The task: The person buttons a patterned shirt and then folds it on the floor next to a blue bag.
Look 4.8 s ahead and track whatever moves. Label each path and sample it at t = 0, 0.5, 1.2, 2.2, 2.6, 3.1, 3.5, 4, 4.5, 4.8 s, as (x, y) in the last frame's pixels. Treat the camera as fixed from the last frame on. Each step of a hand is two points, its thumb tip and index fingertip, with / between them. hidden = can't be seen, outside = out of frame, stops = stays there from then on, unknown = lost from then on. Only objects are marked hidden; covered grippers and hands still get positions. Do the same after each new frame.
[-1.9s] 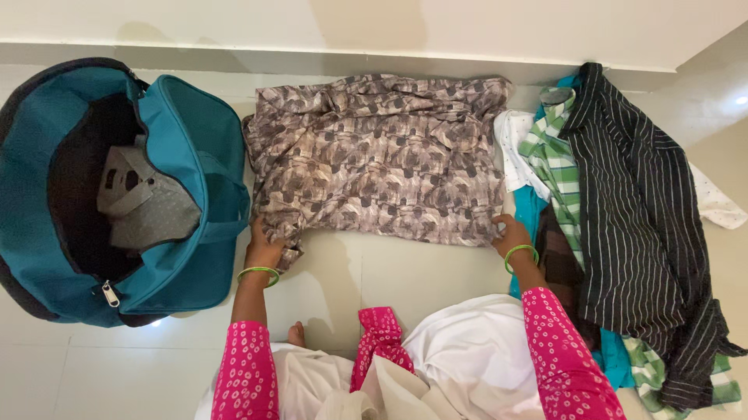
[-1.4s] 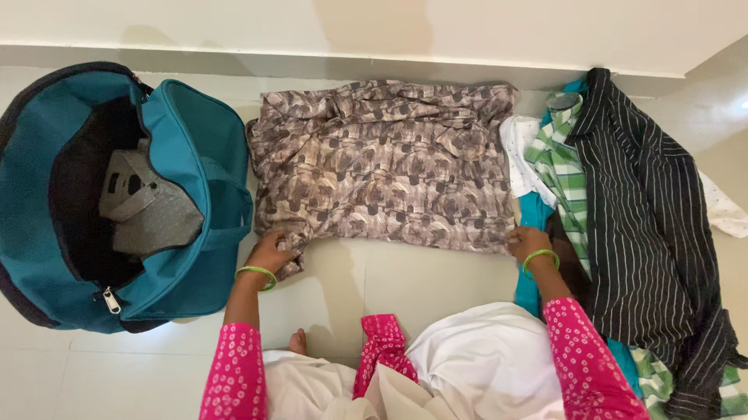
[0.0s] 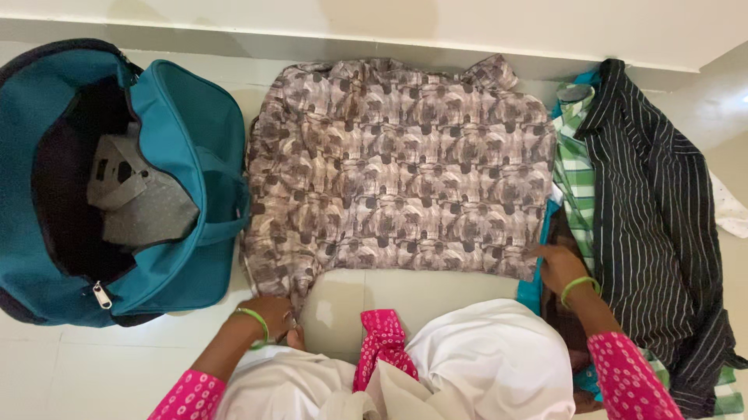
left hand: (289, 315)/(289, 303) (372, 207)/(362, 180) (347, 228)/(333, 203) (230, 242)/(210, 229) (218, 232)/(200, 228) (254, 235)/(250, 231) (259, 238)/(254, 232) (222, 283)/(214, 260) (250, 257)/(236, 247) (274, 237)/(247, 232)
right hand: (543, 261)/(530, 253) (385, 212)/(386, 187) (417, 230)/(426, 204) (493, 257)/(506, 225) (496, 255)/(510, 224) (495, 253)/(509, 222) (493, 250)/(507, 218) (493, 248)/(507, 216) (489, 244)/(505, 213) (446, 257)/(447, 224)

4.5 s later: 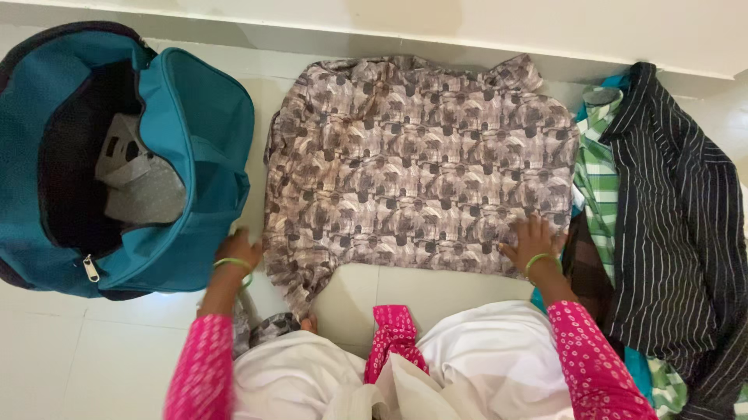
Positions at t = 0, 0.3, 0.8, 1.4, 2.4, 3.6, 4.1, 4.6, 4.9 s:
brown patterned shirt: (415, 169) (416, 170) (417, 170) (416, 171) (419, 175) (415, 181) (415, 184) (413, 188) (411, 190)
left hand: (259, 243)/(246, 232) (283, 225)/(258, 219) (269, 226)/(264, 221) (287, 222)/(281, 222) (357, 251)/(354, 214) (309, 212)/(293, 187) (387, 249)/(384, 218) (303, 245)/(294, 212) (303, 240)/(293, 207)
right hand: (500, 247)/(518, 216) (454, 256)/(457, 224) (476, 258)/(495, 212) (474, 262)/(490, 214) (434, 260)/(438, 221) (519, 214)/(542, 199) (404, 254)/(408, 223) (510, 249)/(522, 219) (507, 246)/(519, 217)

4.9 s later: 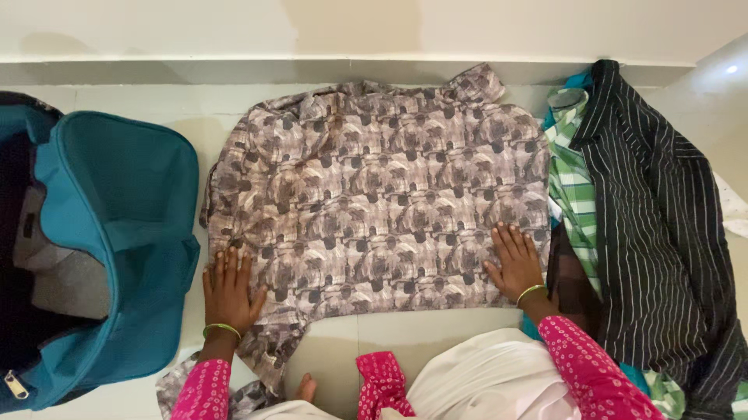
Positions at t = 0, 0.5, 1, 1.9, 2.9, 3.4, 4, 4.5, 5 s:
brown patterned shirt: (380, 207) (381, 206) (373, 220) stops
left hand: (263, 289)/(246, 255) (265, 288)/(245, 255) (262, 297)/(235, 268) (281, 218)/(267, 201) (361, 206)/(356, 181) (256, 184)/(240, 161) (280, 175)/(268, 150) (379, 233)/(368, 197) (261, 235)/(232, 208)
right hand: (488, 263)/(496, 230) (487, 262)/(495, 229) (475, 274)/(485, 239) (464, 204)/(476, 187) (370, 208)/(367, 181) (457, 171)/(473, 151) (454, 160)/(471, 134) (371, 226)/(373, 191) (485, 216)/(506, 189)

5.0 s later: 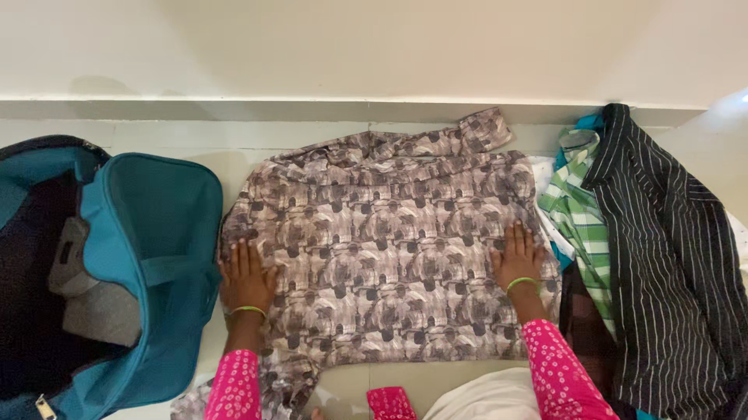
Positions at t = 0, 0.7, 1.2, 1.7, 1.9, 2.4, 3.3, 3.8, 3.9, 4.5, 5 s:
left hand: (278, 264)/(252, 238) (308, 305)/(284, 273) (306, 312)/(284, 286) (341, 345)/(331, 294) (297, 365)/(283, 313) (334, 297)/(328, 263) (329, 268)/(319, 249) (310, 266)/(290, 234) (283, 276)/(259, 247) (362, 339)/(356, 290) (270, 371)/(255, 323)
right hand: (492, 247)/(512, 222) (454, 305)/(462, 267) (462, 313)/(473, 269) (438, 346)/(431, 293) (494, 352)/(489, 297) (431, 295)/(433, 260) (409, 275)/(419, 236) (442, 265)/(458, 220) (465, 266)/(485, 224) (415, 337)/(410, 280) (516, 354)/(515, 295)

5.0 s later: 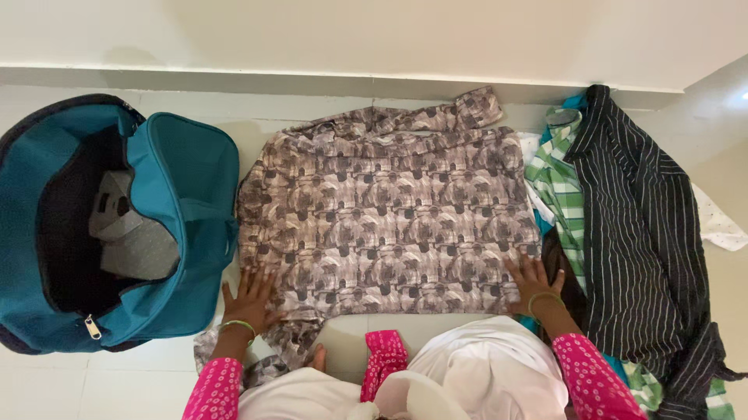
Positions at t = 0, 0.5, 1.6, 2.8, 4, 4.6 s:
left hand: (284, 314)/(271, 272) (368, 299)/(371, 259) (346, 267)/(341, 238) (276, 302)/(261, 266) (277, 315)/(265, 312) (262, 263)/(261, 253)
right hand: (505, 311)/(507, 259) (403, 303)/(397, 254) (411, 283)/(415, 248) (478, 301)/(475, 253) (510, 303)/(503, 290) (515, 247)/(512, 240)

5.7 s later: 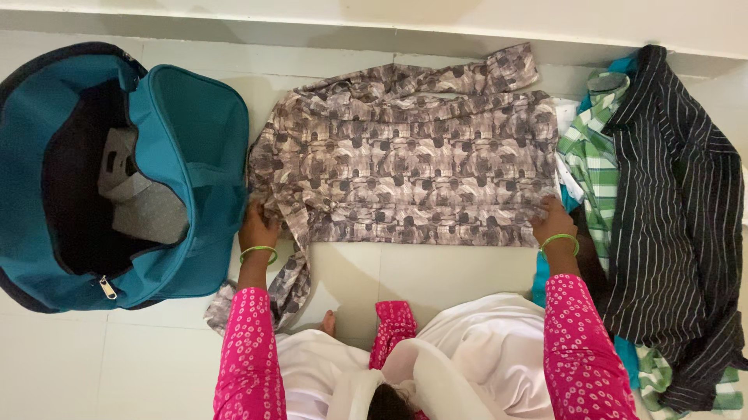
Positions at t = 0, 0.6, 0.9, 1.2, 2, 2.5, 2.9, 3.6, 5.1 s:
left hand: (276, 215)/(257, 198) (261, 211)/(257, 211) (262, 215)/(255, 207) (352, 227)/(356, 215) (316, 234)/(321, 222) (395, 235)/(391, 206) (307, 243)/(304, 220) (295, 234)/(265, 207) (329, 238)/(308, 211)
right hand: (531, 217)/(543, 199) (546, 207)/(552, 203) (549, 206)/(556, 205) (474, 220)/(473, 208) (505, 221)/(525, 197) (420, 224)/(427, 196) (505, 218)/(521, 195) (517, 202)/(516, 194) (370, 275)/(373, 250)

